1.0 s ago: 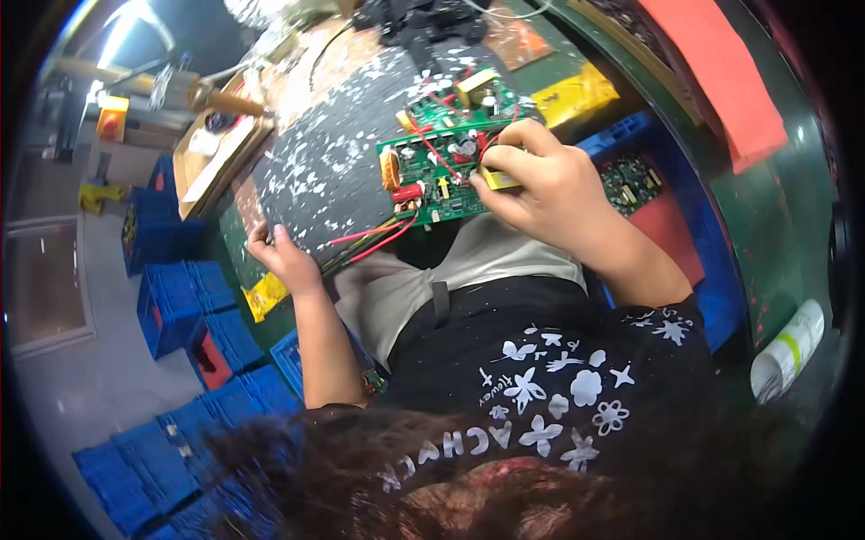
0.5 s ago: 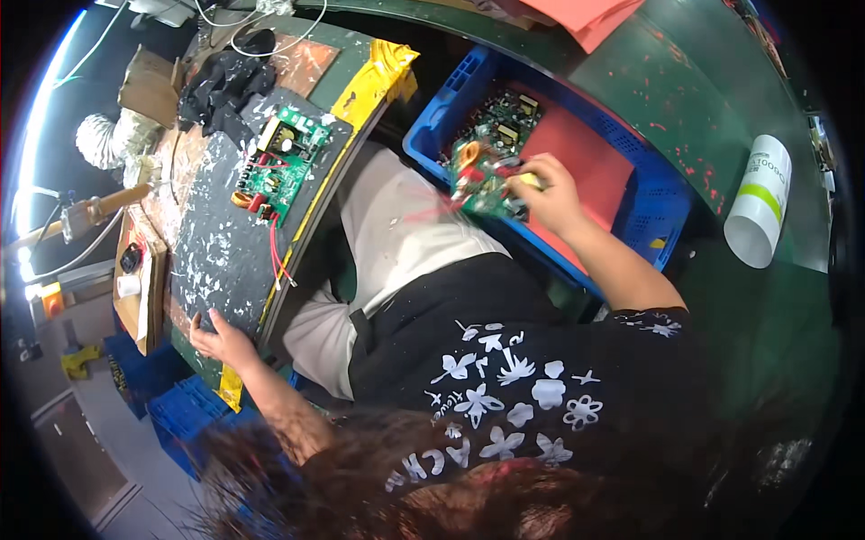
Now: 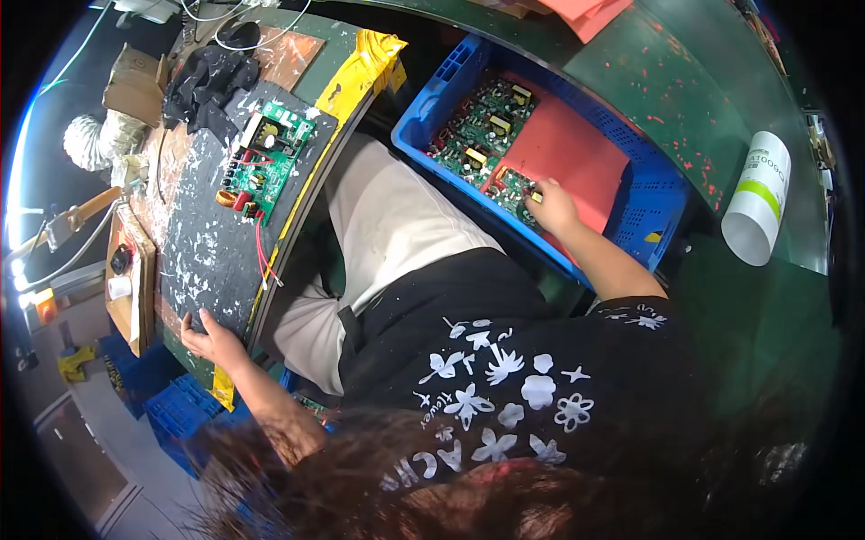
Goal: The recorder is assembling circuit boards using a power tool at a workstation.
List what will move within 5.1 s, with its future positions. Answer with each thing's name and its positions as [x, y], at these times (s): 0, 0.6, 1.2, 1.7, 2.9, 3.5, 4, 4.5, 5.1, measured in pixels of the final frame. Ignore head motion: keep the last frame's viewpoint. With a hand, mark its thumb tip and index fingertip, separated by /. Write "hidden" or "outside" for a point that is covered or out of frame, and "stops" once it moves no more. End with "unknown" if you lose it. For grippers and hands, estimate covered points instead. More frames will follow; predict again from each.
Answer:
green circuit board with red wires: [266, 162] [266, 162] [266, 162] [262, 169] [235, 270] stops
pneumatic glue dispenser gun: [65, 225] [65, 225] [65, 225] hidden [94, 290] [111, 292] [114, 285] [108, 292] [114, 298]
right hand: [530, 199]/[539, 193] [526, 195]/[536, 189] [394, 160]/[390, 145] [249, 156]/[247, 139] [107, 276]/[94, 269] [139, 283]/[124, 276] [144, 282]/[128, 274] [145, 279]/[124, 275] [161, 292]/[134, 281]

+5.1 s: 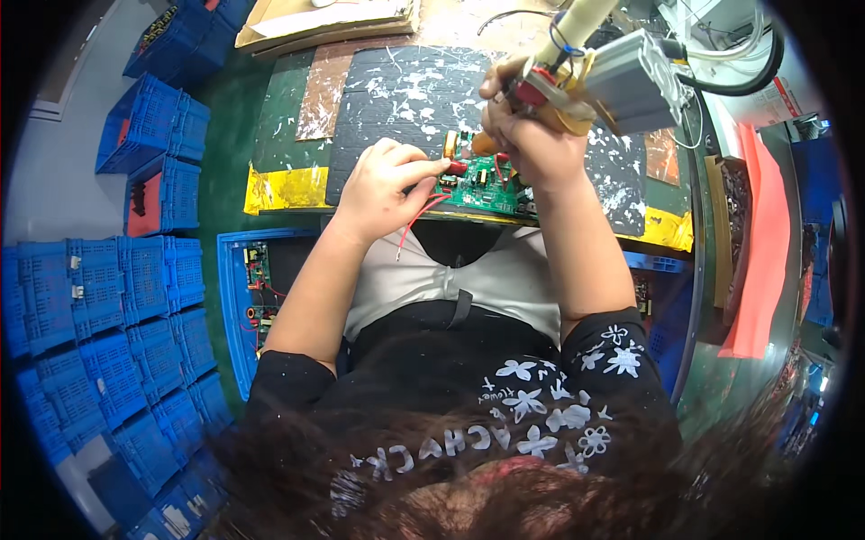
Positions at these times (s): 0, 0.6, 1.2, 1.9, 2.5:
pneumatic glue dispenser gun: [557, 92] [576, 89] [578, 83] [537, 48] [566, 59]
left hand: [429, 183]/[443, 166] [428, 185]/[442, 167] [427, 186]/[427, 179] [422, 189]/[421, 183] [423, 189]/[422, 184]
right hand: [498, 119]/[493, 67] [522, 115]/[513, 58] [530, 106]/[514, 58] [499, 77]/[484, 47] [527, 97]/[519, 42]

